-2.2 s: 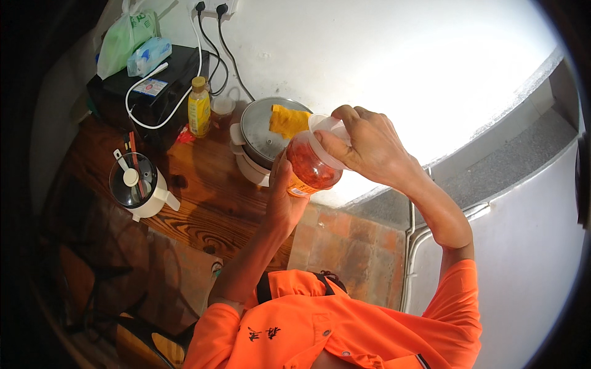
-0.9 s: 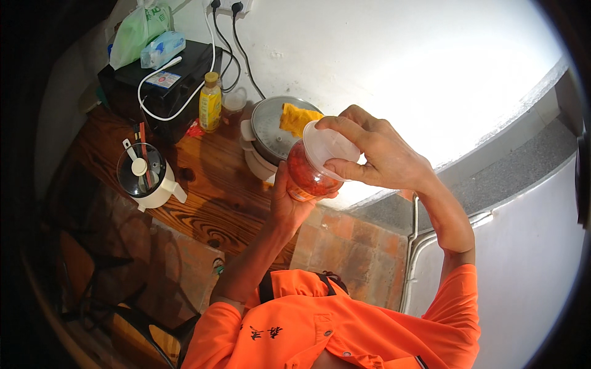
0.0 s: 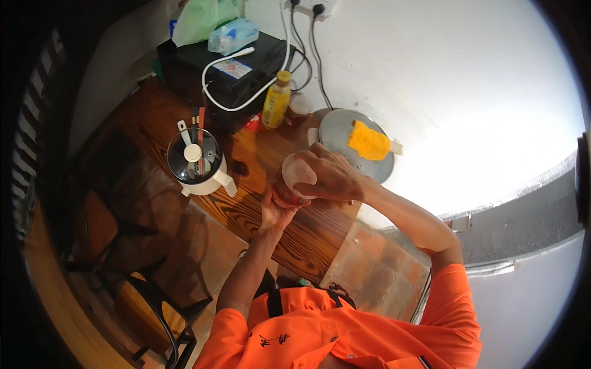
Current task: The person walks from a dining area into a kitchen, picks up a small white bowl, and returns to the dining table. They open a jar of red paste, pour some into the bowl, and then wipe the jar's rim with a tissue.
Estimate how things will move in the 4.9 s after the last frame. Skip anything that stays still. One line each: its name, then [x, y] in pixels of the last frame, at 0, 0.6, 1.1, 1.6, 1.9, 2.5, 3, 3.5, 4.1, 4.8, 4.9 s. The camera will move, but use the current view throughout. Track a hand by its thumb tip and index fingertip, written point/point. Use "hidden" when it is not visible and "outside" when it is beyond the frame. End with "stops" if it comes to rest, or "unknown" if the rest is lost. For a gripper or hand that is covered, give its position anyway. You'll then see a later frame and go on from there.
jar of red paste with translucent lid: [295, 181] [284, 134] [289, 129] [290, 126] [290, 126] [290, 126] [290, 126] hidden hidden hidden hidden
small cream pot with glass lid and utensils: [198, 163] [198, 163] [198, 163] [198, 163] [195, 162] [200, 196] [306, 279] [420, 291] [470, 260] [477, 209] [480, 200]
left hand: [267, 181]/[289, 170] [274, 173]/[283, 173] [279, 192]/[287, 191] [216, 222]/[222, 224] [153, 165]/[165, 161] [160, 180]/[179, 173] [276, 267]/[292, 252] [423, 270]/[423, 268] [473, 242]/[473, 244] [478, 197]/[476, 198] [481, 189]/[477, 189]
right hand: [301, 187]/[298, 155] [287, 137]/[294, 119] [292, 127]/[296, 114] [270, 165]/[271, 160] [215, 187]/[219, 185] [225, 229]/[223, 224] [325, 313]/[320, 306] [418, 319]/[415, 316] [467, 280]/[465, 277] [479, 225]/[476, 224] [483, 215]/[480, 214]

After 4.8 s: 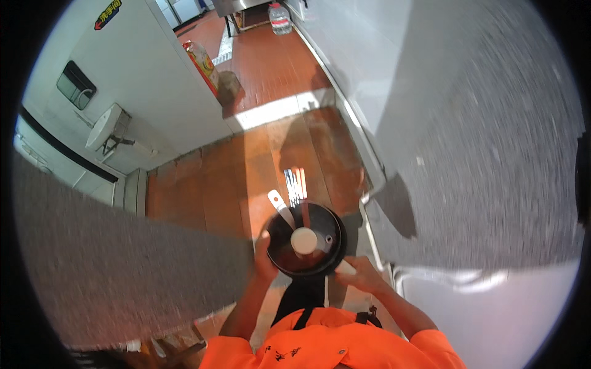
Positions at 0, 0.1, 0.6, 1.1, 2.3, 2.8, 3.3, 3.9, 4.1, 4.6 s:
small cream pot with glass lid and utensils: [305, 241] [305, 210] [270, 64] [261, 20] outside [175, 3] [149, 18] [125, 34] [117, 40] [107, 53]
left hand: [261, 233]/[277, 219] [259, 196]/[274, 185] [240, 44]/[250, 45] [242, 7]/[244, 12] outside outside/[166, 4] [142, 15]/[141, 19] [118, 33]/[118, 36] [111, 39]/[111, 42] [100, 60]/[100, 62]
right hand: [337, 275]/[335, 268] [337, 242]/[334, 237] [299, 67]/[297, 71] [280, 16]/[278, 20] outside outside [157, 9]/[157, 11] [131, 27]/[131, 29] [123, 33]/[123, 35] [112, 46]/[112, 47]

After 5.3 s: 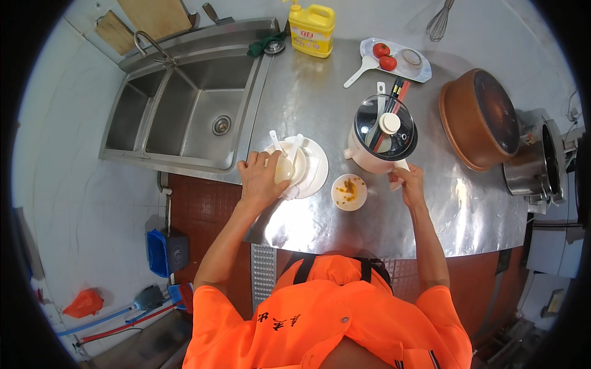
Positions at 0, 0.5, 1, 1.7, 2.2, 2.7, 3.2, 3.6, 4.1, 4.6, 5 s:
small translucent plastic lid: [282, 168] [283, 165] [268, 159] [316, 190] [353, 222] [350, 290] [311, 332] [351, 288] [405, 240] [408, 235] [406, 231]
left hand: [285, 183]/[279, 155] [287, 180]/[282, 157] [253, 161]/[263, 139] [321, 204]/[304, 165] [282, 232]/[308, 215] [307, 317]/[308, 310] [281, 345]/[293, 350] [317, 303]/[311, 297] [356, 211]/[351, 181] [358, 210]/[349, 176] [350, 210]/[336, 179]
right hand: [395, 170]/[392, 171] [386, 164]/[382, 165] [398, 165]/[396, 163] [328, 211]/[332, 204] [370, 224]/[366, 222] [367, 281]/[360, 283] [326, 322]/[320, 322] [364, 281]/[358, 281] [416, 240]/[414, 240] [418, 237]/[415, 234] [416, 235]/[413, 232]

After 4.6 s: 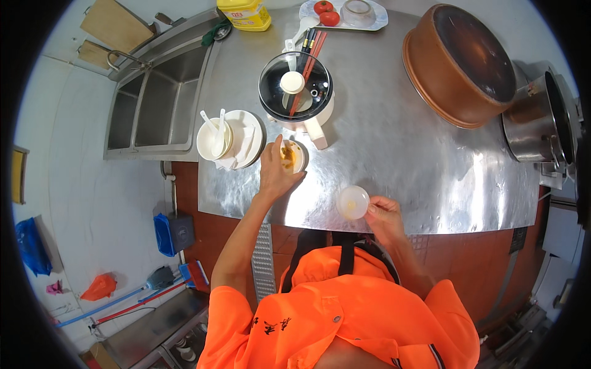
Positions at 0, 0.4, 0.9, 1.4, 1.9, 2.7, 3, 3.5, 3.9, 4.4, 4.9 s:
small translucent plastic lid: [353, 203] [351, 198] [341, 198] [340, 198] [350, 199] [319, 183] [326, 183] [282, 270] [310, 346] [308, 368] outside
small dish with orange sauce stains: [290, 157] [272, 159] [256, 182] stops
small shallow white bowl: [304, 157] [304, 157] [304, 157] [304, 157] [289, 154] [312, 191] [310, 200] [288, 261] [311, 345] outside outside
left hand: [301, 174]/[279, 135] [285, 174]/[257, 140] [268, 193]/[242, 167] [284, 192]/[280, 182] [293, 167]/[286, 168] [298, 190]/[295, 185] [296, 195]/[293, 190] [260, 255]/[273, 245] [290, 342]/[295, 330] outside/[303, 366] outside
right hand: [369, 207]/[365, 202] [368, 203]/[364, 199] [358, 202]/[355, 199] [356, 202]/[352, 198] [367, 204]/[363, 200] [338, 183]/[332, 180] [343, 183]/[336, 181] [298, 267]/[295, 266] [320, 337]/[316, 342] [304, 363]/[309, 360] outside

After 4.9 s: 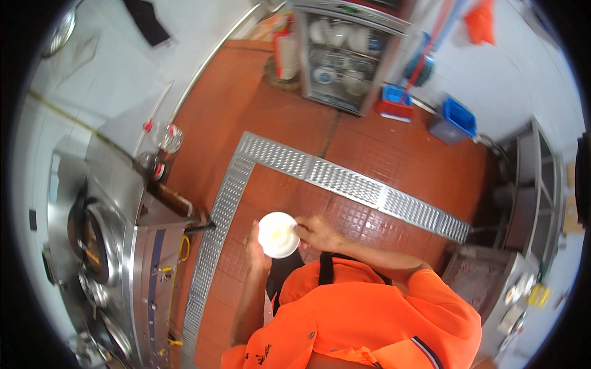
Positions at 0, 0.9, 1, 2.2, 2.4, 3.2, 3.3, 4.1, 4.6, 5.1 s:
small translucent plastic lid: [280, 234] [198, 32] [198, 28] outside outside outside outside outside outside outside
small shallow white bowl: [278, 234] [196, 29] [196, 25] outside outside outside outside outside outside outside
left hand: [253, 222]/[266, 222] [188, 30]/[194, 31] [189, 26]/[195, 27] outside outside outside outside outside outside outside
right hand: [295, 227]/[294, 234] [206, 28]/[205, 32] [206, 23]/[205, 27] outside outside outside outside outside outside outside

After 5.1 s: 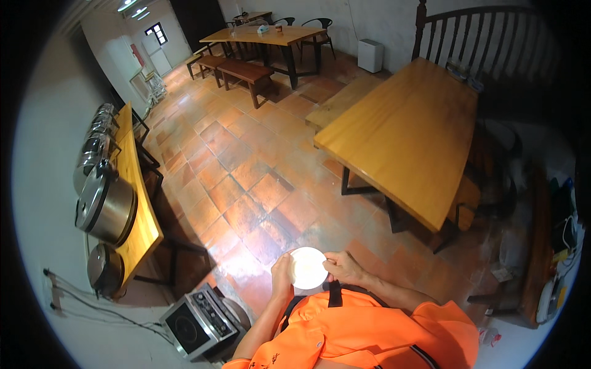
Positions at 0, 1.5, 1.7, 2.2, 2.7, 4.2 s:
small translucent plastic lid: [307, 268] [280, 58] [286, 51] [295, 43] [297, 45] [295, 51]
small shallow white bowl: [307, 268] [280, 59] [286, 52] [295, 44] [298, 46] [295, 54]
left hand: [289, 256]/[299, 252] [271, 54]/[277, 57] [276, 47]/[281, 50] [281, 38]/[282, 40] [283, 38]/[278, 38] [286, 40]/[284, 38]
right hand: [325, 263]/[324, 268] [285, 56]/[283, 58] [290, 49]/[289, 52] [299, 42]/[298, 44] [301, 44]/[301, 45] [297, 50]/[299, 51]

